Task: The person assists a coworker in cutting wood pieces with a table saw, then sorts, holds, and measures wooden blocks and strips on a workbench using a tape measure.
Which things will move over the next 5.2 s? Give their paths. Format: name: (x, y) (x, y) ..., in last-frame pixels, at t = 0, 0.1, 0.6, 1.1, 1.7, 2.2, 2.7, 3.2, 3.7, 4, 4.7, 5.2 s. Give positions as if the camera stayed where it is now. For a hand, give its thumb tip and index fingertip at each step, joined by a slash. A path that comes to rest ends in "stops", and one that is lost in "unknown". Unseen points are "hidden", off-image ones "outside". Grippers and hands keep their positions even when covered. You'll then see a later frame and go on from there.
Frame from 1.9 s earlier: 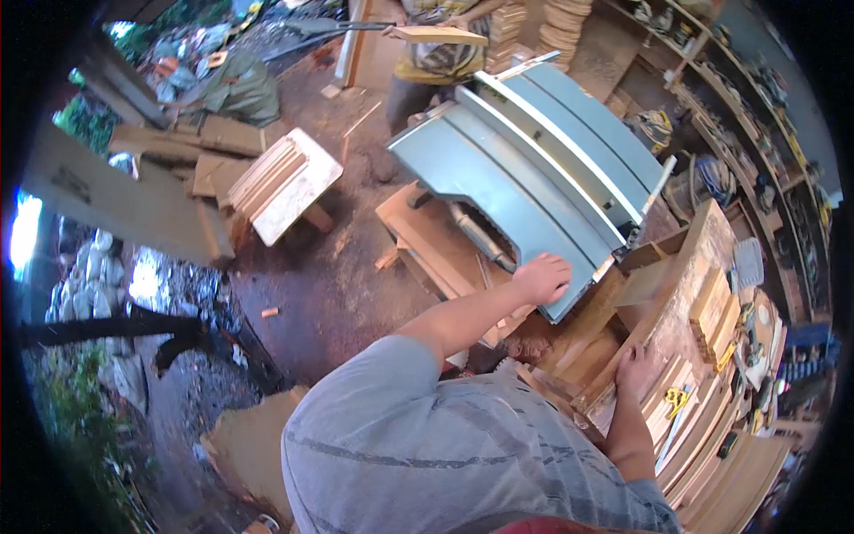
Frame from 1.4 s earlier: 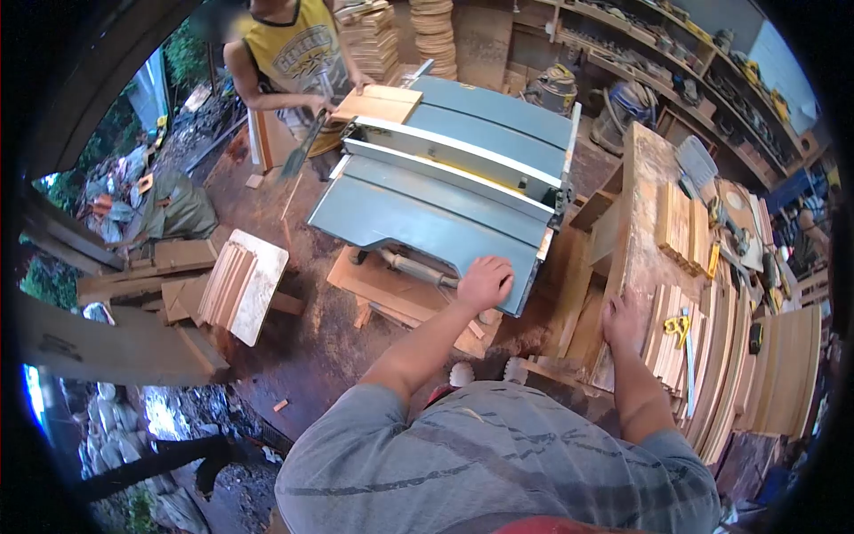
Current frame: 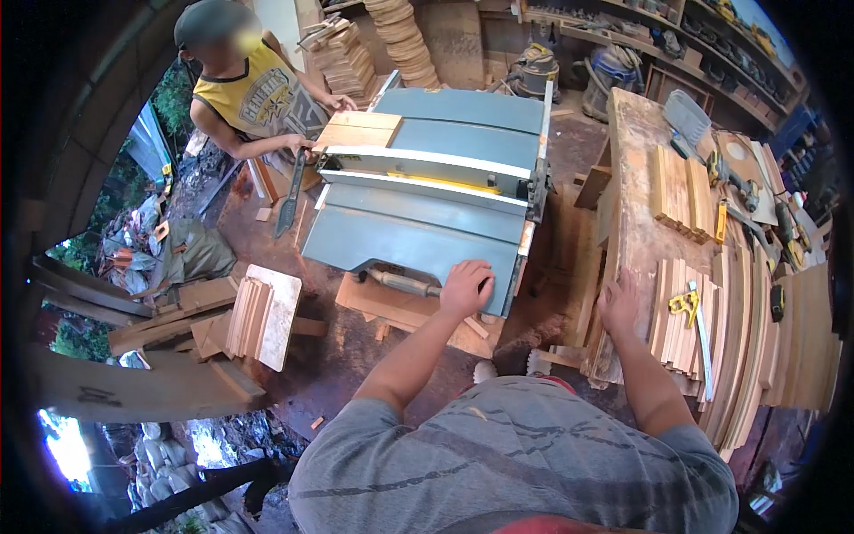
short flat wooden block: hidden hidden hidden hidden hidden (456, 103) (456, 103) (456, 103) (456, 103) (456, 103) (337, 210) (337, 248)
left hand: (490, 280)/(490, 276) (490, 280)/(490, 276) (490, 281)/(491, 275) (489, 281)/(488, 276) (489, 282)/(487, 276) (488, 281)/(488, 276) (489, 280)/(488, 276) (489, 281)/(489, 277) (488, 276)/(488, 271) (484, 276)/(482, 271) (353, 234)/(340, 222) (331, 286)/(335, 258)
right hand: (605, 293)/(609, 283) (605, 295)/(609, 284) (604, 295)/(608, 286) (605, 294)/(608, 286) (606, 293)/(609, 286) (606, 294)/(610, 286) (606, 292)/(609, 285) (607, 293)/(610, 286) (557, 140)/(560, 132) (491, 257)/(488, 255) (594, 332)/(598, 318) (597, 330)/(598, 324)

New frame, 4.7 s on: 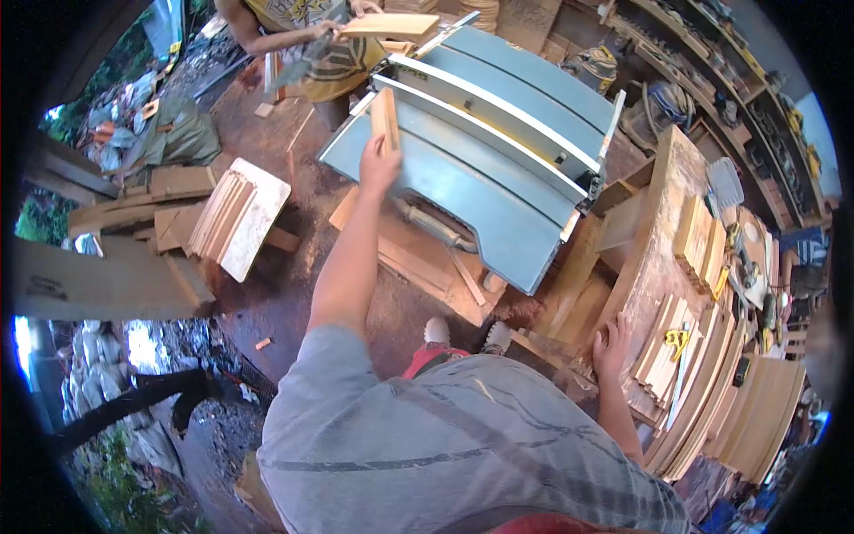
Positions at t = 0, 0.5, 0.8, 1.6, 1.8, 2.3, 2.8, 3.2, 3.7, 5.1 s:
short flat wooden block: (386, 123) (387, 164) (369, 155) (378, 139) (376, 139) (376, 139) (380, 148) (380, 148) (380, 148) hidden
left hand: (398, 155)/(384, 136) (367, 206)/(377, 174) (385, 194)/(374, 168) (398, 181)/(382, 149) (400, 176)/(379, 141) (404, 193)/(402, 161) (508, 237)/(513, 217) (523, 235)/(525, 223) (529, 228)/(524, 207) (521, 212)/(519, 193)
right hand: (601, 336)/(609, 324) (603, 334)/(605, 330) (603, 335)/(606, 329) (605, 336)/(607, 332) (605, 337)/(607, 332) (605, 337)/(607, 333) (606, 338)/(609, 332) (602, 337)/(608, 330) (627, 282)/(637, 269) (628, 281)/(631, 274)

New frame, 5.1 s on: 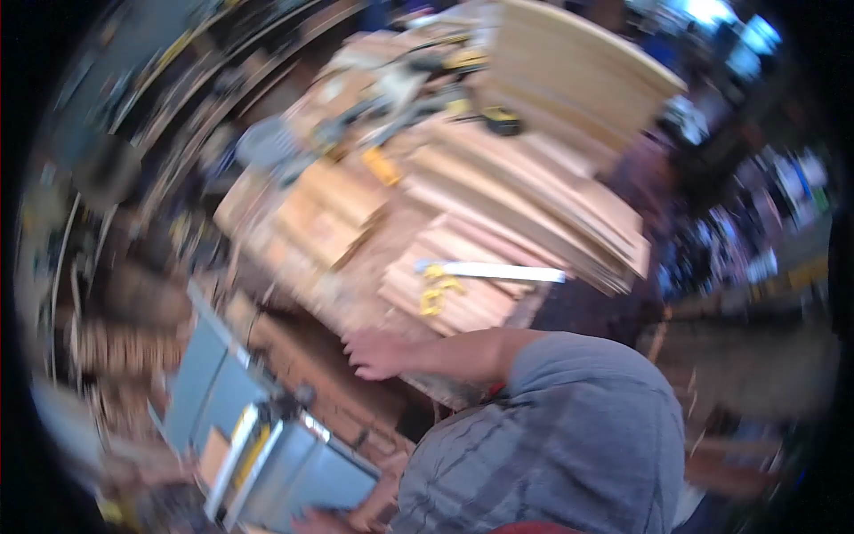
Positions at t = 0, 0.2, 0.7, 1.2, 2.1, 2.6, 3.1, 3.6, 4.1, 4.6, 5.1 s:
thin wooden strip: hidden hidden hidden hidden hidden hidden (281, 374) (332, 231) (331, 205) (335, 201) (337, 231)
left hand: (308, 471)/(293, 470) (298, 463)/(285, 464) outside (456, 491)/(444, 497) (304, 523)/(300, 532) (329, 479)/(318, 480) (330, 476)/(320, 476) (344, 378)/(332, 369) (348, 409)/(336, 399) (350, 436)/(340, 429) (351, 436)/(342, 429)
right hand: (361, 374)/(355, 363) (375, 384)/(365, 369) (453, 436)/(441, 419) (490, 441)/(471, 425) (316, 387)/(320, 379) (269, 379)/(278, 384) (277, 362)/(279, 362) (361, 249)/(363, 247) (353, 230)/(361, 226) (346, 229)/(353, 224) (356, 265)/(365, 261)

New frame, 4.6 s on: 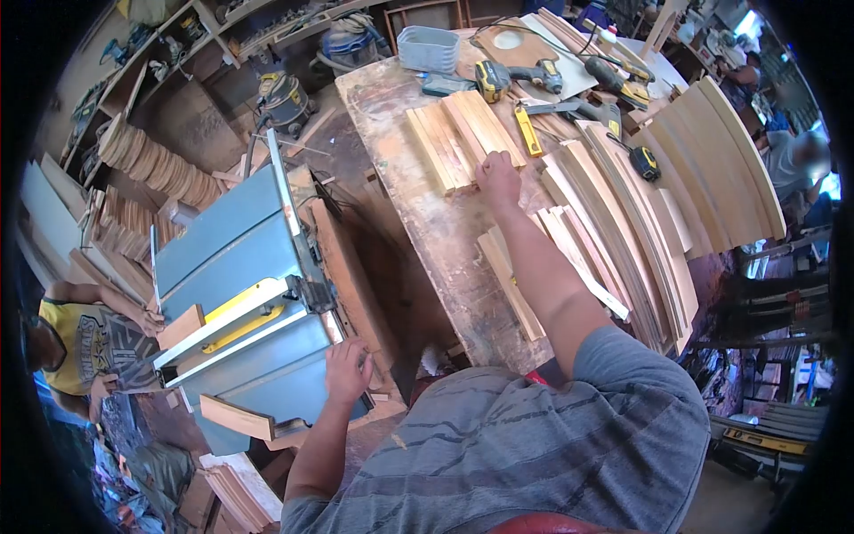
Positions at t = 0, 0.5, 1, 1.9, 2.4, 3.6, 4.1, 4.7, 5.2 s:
thin wooden strip: (470, 135) (459, 163) (494, 282) stops
thin wooden strip: hidden hidden hidden hidden hidden hidden (309, 269) (395, 230) (551, 310)
left hand: (368, 358)/(364, 346) (369, 359)/(365, 347) (492, 306)/(484, 281) (357, 367)/(350, 354) (360, 374)/(356, 363) (354, 377)/(356, 366) (352, 379)/(356, 364) (354, 377)/(355, 362) (526, 306)/(521, 280)
right hand: (478, 166)/(488, 166) (475, 203)/(483, 203) (513, 338)/(523, 337) (433, 327)/(434, 312) (379, 298)/(381, 288) (334, 268)/(338, 268) (323, 255)/(327, 254) (445, 229)/(446, 230) (560, 330)/(560, 327)

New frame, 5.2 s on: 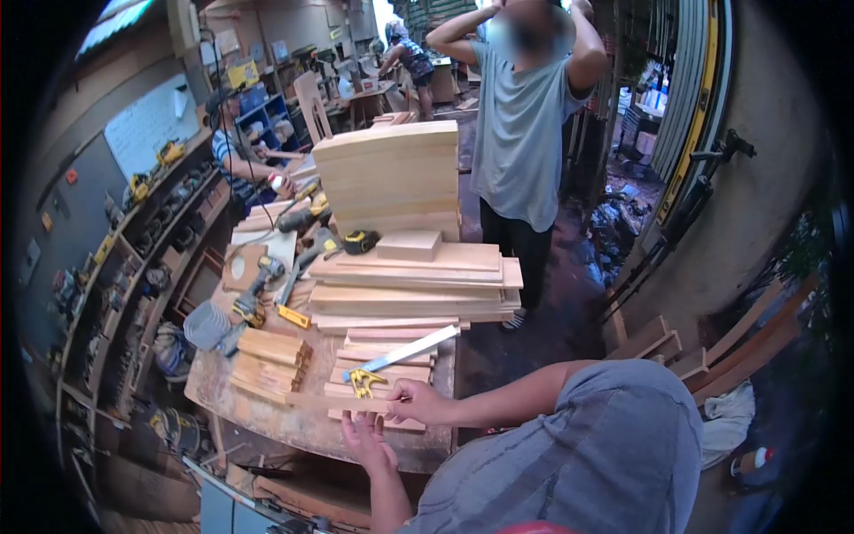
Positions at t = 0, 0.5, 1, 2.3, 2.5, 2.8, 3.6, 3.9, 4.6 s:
thin wooden strip: (367, 405) (444, 301) (444, 249) (420, 272) (419, 275) (417, 276) (420, 288) (418, 290) (416, 302)
left hand: (357, 418)/(348, 407) (422, 301)/(414, 298) (447, 251)/(438, 254) (446, 272)/(437, 274) (442, 276)/(434, 278) (440, 279)/(434, 281) (440, 285)/(435, 286) (436, 288)/(427, 287) (436, 304)/(424, 300)
right hand: (387, 406)/(389, 404) (489, 310)/(465, 296) (518, 259)/(488, 245) (517, 279)/(480, 269) (516, 281)/(480, 272) (518, 283)/(481, 277) (503, 281)/(478, 280) (489, 278)/(481, 291) (474, 274)/(474, 273)

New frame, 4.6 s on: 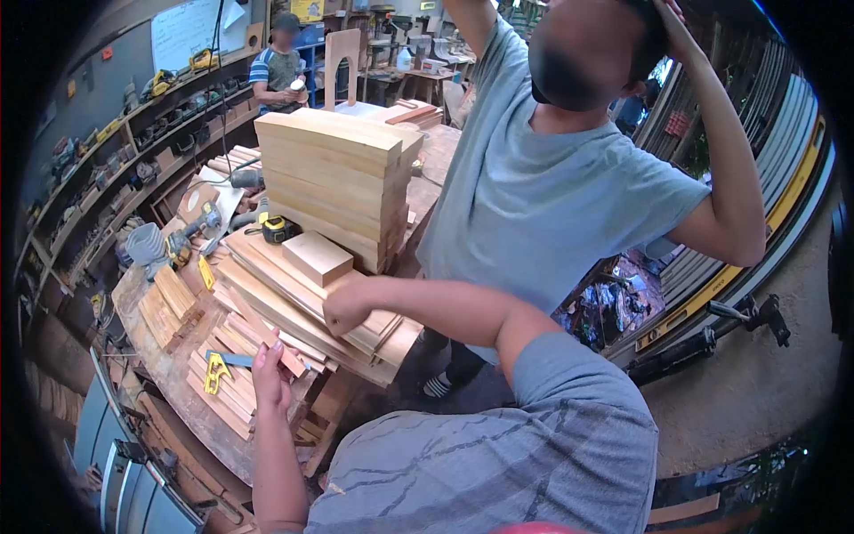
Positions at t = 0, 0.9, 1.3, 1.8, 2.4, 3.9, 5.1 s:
thin wooden strip: (262, 330) (254, 328) (250, 352) (226, 410) (232, 391) (205, 404) (355, 255)
left hand: (276, 343)/(277, 330) (265, 339)/(265, 326) (256, 352)/(256, 341) (242, 418)/(242, 412) (227, 411)/(220, 406) (215, 416)/(210, 407) (229, 415)/(217, 401)
right hand: (339, 330)/(344, 327) (323, 387)/(279, 358) (343, 388)/(311, 354) (341, 414)/(309, 387) (266, 444)/(244, 423) (289, 436)/(282, 424) (344, 434)/(336, 423)

